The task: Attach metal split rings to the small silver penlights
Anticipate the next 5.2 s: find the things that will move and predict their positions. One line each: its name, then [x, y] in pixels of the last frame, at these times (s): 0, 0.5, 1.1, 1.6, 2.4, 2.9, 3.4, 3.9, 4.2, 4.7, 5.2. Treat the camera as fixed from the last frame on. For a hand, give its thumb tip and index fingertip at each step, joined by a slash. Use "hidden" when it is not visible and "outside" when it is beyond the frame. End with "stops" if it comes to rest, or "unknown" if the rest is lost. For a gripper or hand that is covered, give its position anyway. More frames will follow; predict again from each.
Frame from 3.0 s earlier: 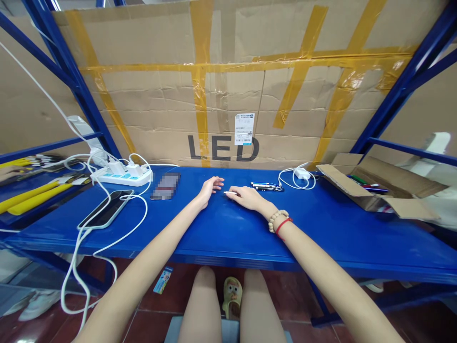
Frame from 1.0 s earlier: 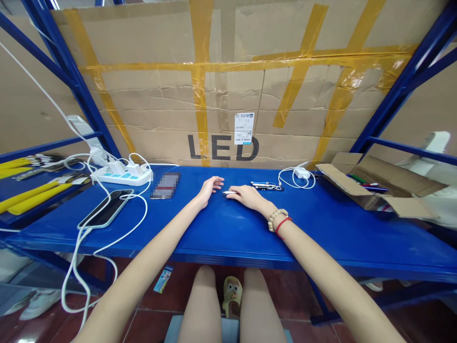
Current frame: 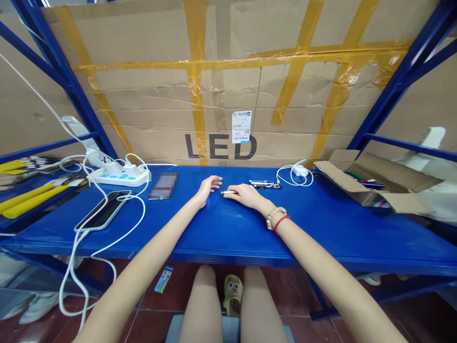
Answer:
silver penlight: [228, 192] [228, 191] [228, 191] [228, 190] [229, 190] [230, 189] [229, 188] [226, 187] [222, 189] [210, 184] [205, 182]
left hand: [216, 175]/[223, 179] [216, 176]/[223, 179] [216, 175]/[223, 179] [216, 175]/[223, 179] [216, 175]/[223, 179] [216, 175]/[223, 179] [216, 176]/[223, 179] [228, 189]/[228, 185] [221, 190]/[223, 188] [207, 186]/[208, 183] [202, 184]/[204, 181]
right hand: [224, 195]/[228, 196] [224, 194]/[227, 196] [225, 194]/[226, 194] [225, 194]/[225, 193] [224, 194]/[228, 195] [225, 194]/[229, 194] [225, 192]/[229, 193] [229, 192]/[223, 188] [232, 190]/[224, 186] [230, 192]/[226, 192] [229, 194]/[226, 194]

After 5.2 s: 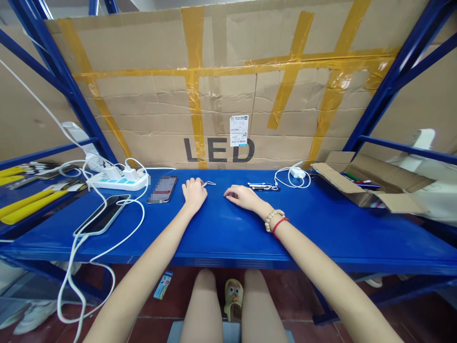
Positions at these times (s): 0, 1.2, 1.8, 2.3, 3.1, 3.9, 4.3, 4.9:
black penlight: [264, 189] [264, 189] [264, 189] hidden hidden [230, 192] [228, 194] [229, 190]
left hand: [201, 187]/[203, 185] [212, 186]/[216, 187] [213, 187]/[216, 188] [212, 187]/[215, 189] [213, 187]/[216, 188] stops
right hand: [228, 197]/[224, 197] [228, 197]/[223, 196] [230, 194]/[227, 191] [243, 191]/[259, 182] [242, 193]/[251, 177] [229, 195]/[228, 190] [226, 194]/[225, 193] [224, 192]/[223, 189]

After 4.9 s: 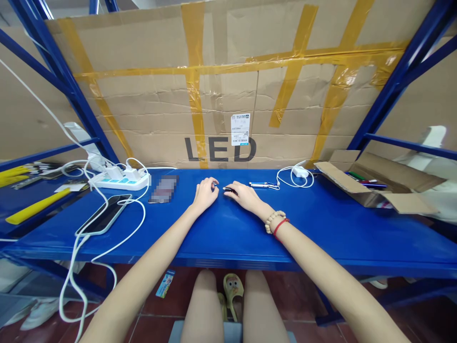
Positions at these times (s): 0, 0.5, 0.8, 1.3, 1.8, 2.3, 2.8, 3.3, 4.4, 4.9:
black penlight: [230, 190] [230, 190] [230, 190] [229, 191] [229, 191] [228, 192] [228, 192] [227, 193] [219, 186] [221, 187]
left hand: [215, 188]/[218, 185] [215, 187]/[219, 184] [212, 177]/[218, 180] [209, 173]/[218, 179] [208, 174]/[218, 179] [208, 174]/[218, 179] [219, 179]/[223, 184] [229, 198]/[230, 192] [225, 186]/[222, 183] [228, 187]/[228, 185]
right hand: [225, 192]/[225, 189] [225, 191]/[223, 189] [225, 191]/[223, 190] [224, 194]/[222, 192] [223, 194]/[223, 194] [224, 194]/[221, 192] [223, 196]/[220, 192] [228, 203]/[225, 191] [230, 197]/[228, 196] [233, 181]/[232, 182]

